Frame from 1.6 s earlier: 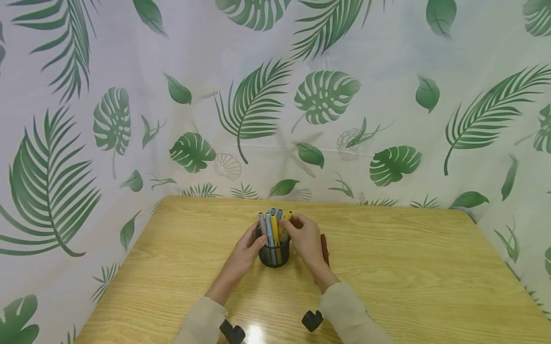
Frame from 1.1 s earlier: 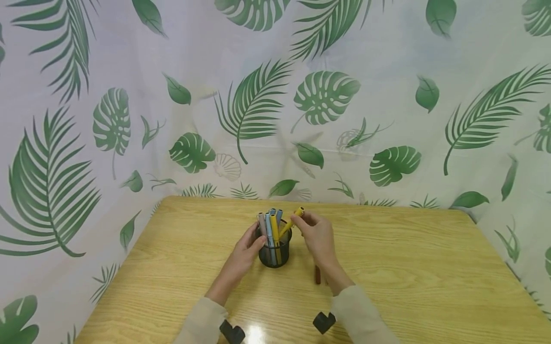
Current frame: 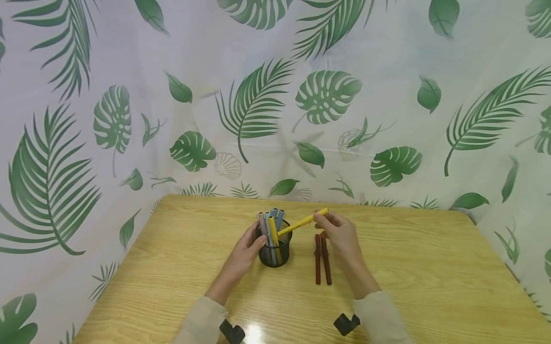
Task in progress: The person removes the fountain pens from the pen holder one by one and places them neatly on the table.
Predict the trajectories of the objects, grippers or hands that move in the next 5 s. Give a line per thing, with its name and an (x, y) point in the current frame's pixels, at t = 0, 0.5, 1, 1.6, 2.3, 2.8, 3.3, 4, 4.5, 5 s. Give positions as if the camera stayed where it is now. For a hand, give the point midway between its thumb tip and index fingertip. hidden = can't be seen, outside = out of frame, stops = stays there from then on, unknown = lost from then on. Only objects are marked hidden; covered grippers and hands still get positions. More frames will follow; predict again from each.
yellow fountain pen: (302, 223) (316, 218) (342, 222) (363, 227) (384, 236) (392, 244) (389, 249) (379, 257) (367, 259) (356, 260)
right hand: (319, 211) (332, 209) (355, 207) (375, 212) (393, 221) (398, 227) (392, 230) (382, 235) (369, 234) (360, 234)

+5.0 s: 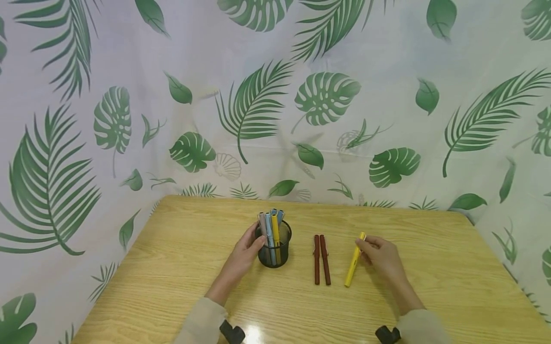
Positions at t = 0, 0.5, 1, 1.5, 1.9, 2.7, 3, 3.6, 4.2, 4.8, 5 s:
yellow fountain pen: (355, 260) (346, 261) (340, 260) (339, 260) (339, 261) (330, 256) stops
right hand: (359, 235) (348, 235) (344, 235) (341, 235) (341, 235) (342, 235) (339, 231) (326, 224) (308, 218) (294, 213) (291, 212)

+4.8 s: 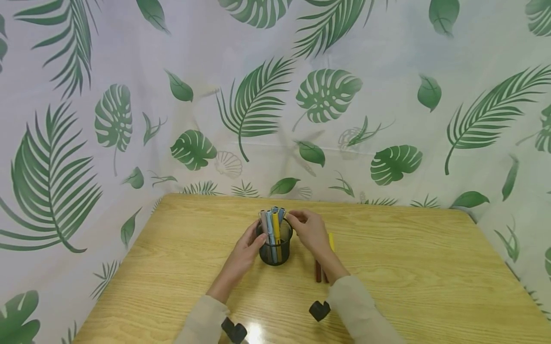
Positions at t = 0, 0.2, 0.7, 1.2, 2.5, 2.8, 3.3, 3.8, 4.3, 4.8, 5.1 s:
blue fountain pen: (281, 217) (281, 217) (280, 218) (282, 224) (304, 217) (310, 216) (330, 221) (354, 224) (374, 231) (388, 238) (389, 239)
right hand: (295, 211) (292, 210) (287, 211) (291, 210) (324, 206) (329, 207) (342, 204) (364, 206) (382, 210) (393, 214) (394, 216)

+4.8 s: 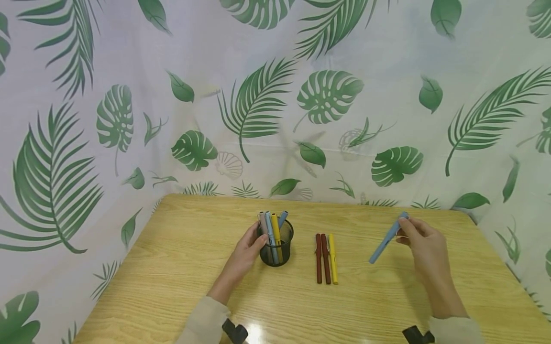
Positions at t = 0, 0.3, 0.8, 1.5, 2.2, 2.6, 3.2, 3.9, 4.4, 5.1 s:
blue fountain pen: (388, 239) (394, 242) (389, 247) (379, 255) (372, 259) (362, 260) (354, 262) (350, 263) (349, 263) (343, 262)
right hand: (394, 215) (395, 217) (391, 221) (380, 225) (372, 229) (362, 230) (353, 231) stops

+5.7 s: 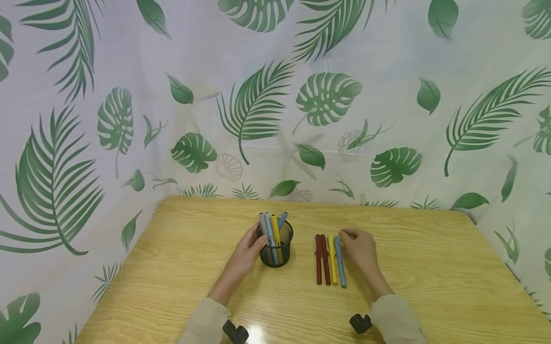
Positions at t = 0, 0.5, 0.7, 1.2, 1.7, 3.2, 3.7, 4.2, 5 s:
blue fountain pen: (281, 224) (281, 224) (281, 224) (281, 224) (281, 224) (289, 222) (291, 223) (298, 221) (316, 217)
right hand: (344, 228) (329, 221) (321, 218) (302, 213) (290, 213) (304, 212) (309, 214) (317, 214) (337, 211)

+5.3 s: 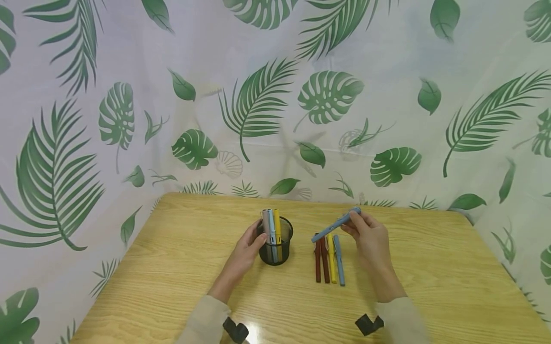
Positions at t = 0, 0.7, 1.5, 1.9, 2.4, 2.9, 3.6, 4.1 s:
blue fountain pen: (337, 225) (359, 229) (393, 241) (391, 244) (380, 252) (371, 258) (357, 260) (351, 260)
right hand: (350, 209) (371, 209) (400, 218) (398, 221) (383, 226) (373, 231) (359, 231) (352, 231)

